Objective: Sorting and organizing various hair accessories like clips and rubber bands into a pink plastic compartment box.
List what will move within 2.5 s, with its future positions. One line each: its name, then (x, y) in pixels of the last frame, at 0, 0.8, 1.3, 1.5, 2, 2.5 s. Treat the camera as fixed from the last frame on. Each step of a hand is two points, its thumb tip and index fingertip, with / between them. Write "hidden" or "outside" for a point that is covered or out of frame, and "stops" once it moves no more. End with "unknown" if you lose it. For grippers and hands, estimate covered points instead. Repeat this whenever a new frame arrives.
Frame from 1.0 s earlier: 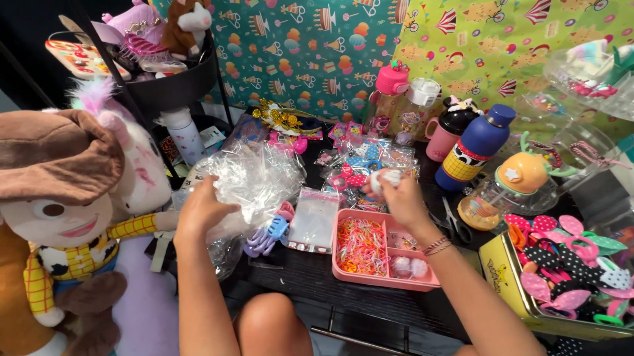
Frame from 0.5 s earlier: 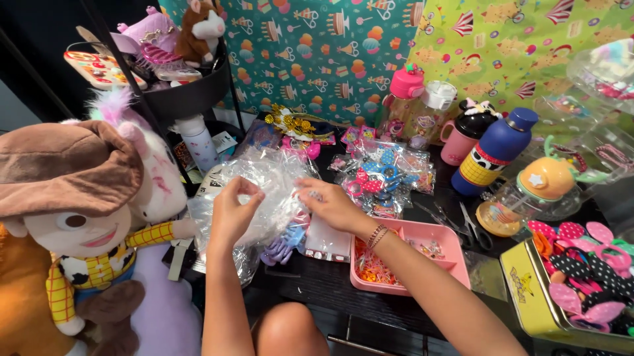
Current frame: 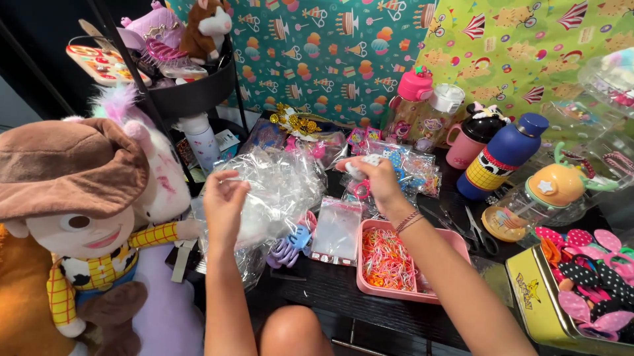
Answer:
white fluffy pom-pom hair tie: (363, 166) (348, 172) (271, 247) (290, 207) (300, 203) (311, 180)
pack of clear plastic bags with pink strip: (256, 213) (243, 216) (231, 219) stops
crumpled clear plastic wrapping: (283, 178) (283, 178) (283, 178) (269, 178) stops
left hand: (247, 184)/(235, 173) (228, 202)/(214, 176) (219, 249)/(214, 235) (239, 265)/(226, 247) (239, 242)/(237, 239) (213, 226)/(219, 231)
right hand: (352, 160)/(340, 161) (346, 163)/(336, 163) (264, 239)/(268, 244) (276, 194)/(274, 210) (285, 195)/(281, 210) (311, 175)/(297, 179)

